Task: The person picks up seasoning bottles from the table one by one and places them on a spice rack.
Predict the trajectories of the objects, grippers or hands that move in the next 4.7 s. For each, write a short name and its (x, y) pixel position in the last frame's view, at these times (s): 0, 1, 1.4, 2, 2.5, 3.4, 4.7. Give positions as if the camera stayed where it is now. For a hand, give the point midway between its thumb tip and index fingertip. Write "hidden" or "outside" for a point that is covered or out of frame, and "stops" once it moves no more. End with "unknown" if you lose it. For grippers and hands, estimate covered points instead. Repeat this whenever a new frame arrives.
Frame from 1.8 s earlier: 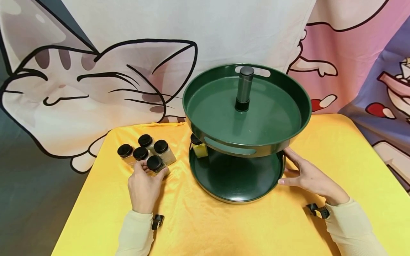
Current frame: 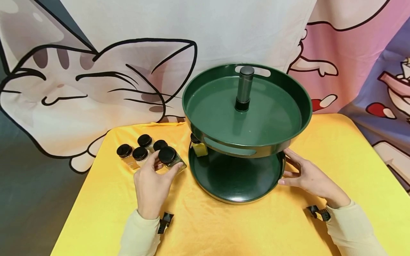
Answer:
black-lidded bottle of green herbs: (171, 159) (192, 158) (197, 156) (199, 158) (199, 159) (198, 155) (198, 155)
left hand: (170, 157) (194, 158) (199, 157) (200, 158) (200, 159) (193, 159) (141, 157)

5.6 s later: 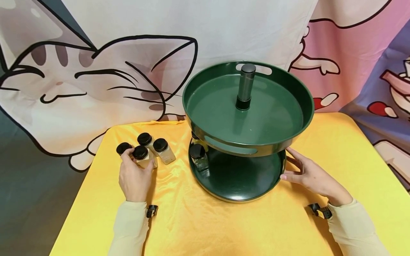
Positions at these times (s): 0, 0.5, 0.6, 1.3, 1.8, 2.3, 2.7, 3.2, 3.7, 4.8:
black-lidded bottle of white seasoning: (144, 157) (143, 159) (144, 160) (143, 161) (145, 161) (147, 160) (150, 161) (161, 159) (178, 159) (202, 165)
left hand: (141, 155) (142, 157) (142, 158) (143, 160) (144, 160) (147, 158) (150, 159) (162, 157) (179, 158) (204, 163)

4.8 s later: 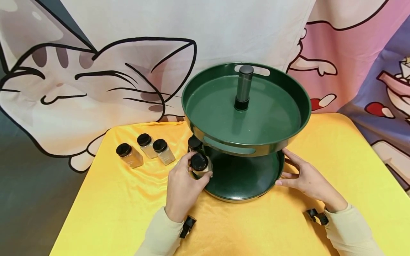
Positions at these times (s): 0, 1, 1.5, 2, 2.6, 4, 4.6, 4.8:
left hand: (203, 164) (206, 165) (205, 165) (205, 164) (196, 164) (124, 150) stops

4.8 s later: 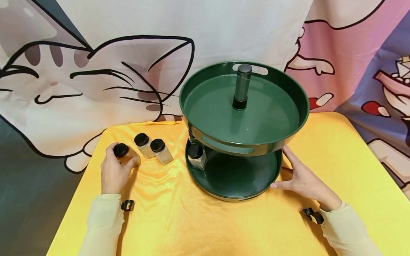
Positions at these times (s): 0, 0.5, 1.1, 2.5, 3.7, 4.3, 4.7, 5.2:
black-lidded bottle of orange-brown spice: (126, 154) (124, 157) (122, 155) (160, 159) (199, 165) (205, 167) stops
left hand: (123, 151) (123, 154) (120, 150) (161, 154) (201, 160) (208, 163) stops

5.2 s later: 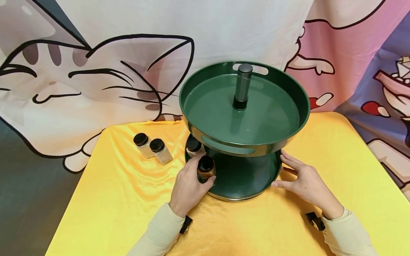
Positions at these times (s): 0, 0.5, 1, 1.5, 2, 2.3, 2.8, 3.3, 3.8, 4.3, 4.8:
black-lidded bottle of orange-brown spice: (206, 169) (207, 169) (205, 168) (199, 156) stops
left hand: (209, 165) (210, 165) (206, 166) (182, 166) (140, 153) (130, 147) (135, 144) (144, 144) (143, 143) (142, 144) (137, 149)

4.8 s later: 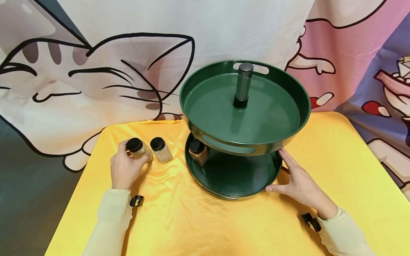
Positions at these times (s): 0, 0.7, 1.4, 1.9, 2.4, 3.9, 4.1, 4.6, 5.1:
black-lidded bottle of beige seasoning: (138, 149) (129, 150) (154, 155) (187, 162) (206, 163) (217, 168) stops
left hand: (137, 148) (127, 148) (154, 155) (188, 161) (208, 162) (219, 166) (220, 168) (216, 167) (192, 157)

